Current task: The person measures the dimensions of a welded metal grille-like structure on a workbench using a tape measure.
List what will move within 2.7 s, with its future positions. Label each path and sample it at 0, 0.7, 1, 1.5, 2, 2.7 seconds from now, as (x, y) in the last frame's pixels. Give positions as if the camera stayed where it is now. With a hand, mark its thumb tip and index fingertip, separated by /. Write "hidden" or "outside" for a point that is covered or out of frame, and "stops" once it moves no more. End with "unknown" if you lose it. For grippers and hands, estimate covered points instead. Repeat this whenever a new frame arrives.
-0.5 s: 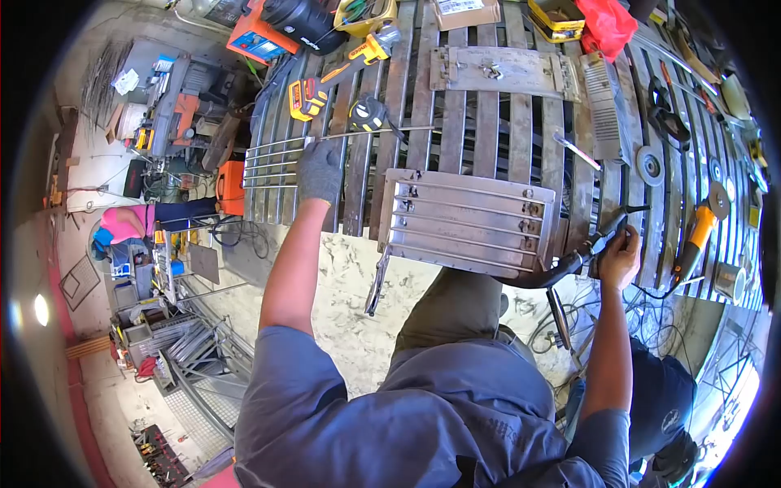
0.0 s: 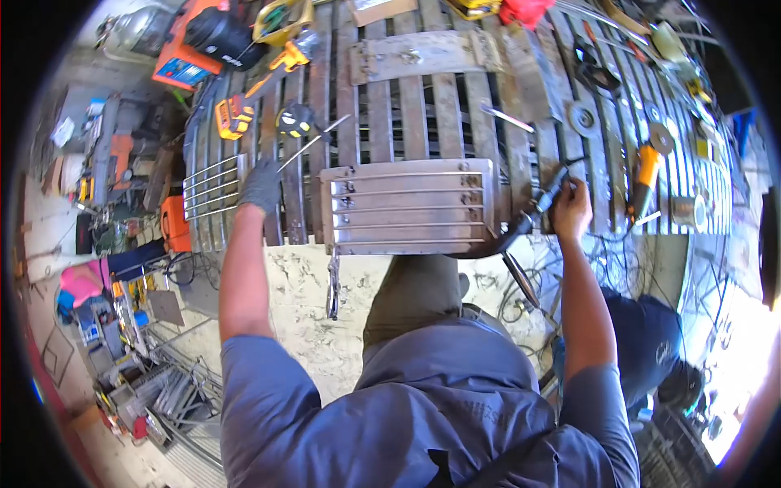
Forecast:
thin steel rod: (311, 145) (366, 270) (448, 361) (452, 325) (445, 348) (391, 328)
black TIG welding torch: (543, 203) (547, 228) stops
left hand: (274, 175)/(277, 161) (359, 367)/(361, 358) (391, 392)/(404, 393) (402, 399)/(413, 398) (415, 422)/(423, 420) (450, 326)/(463, 315)
right hand: (568, 184)/(570, 179) (436, 320)/(412, 275) (466, 404)/(460, 390) (723, 357)/(686, 357) (734, 324)/(726, 331) (466, 318)/(471, 306)

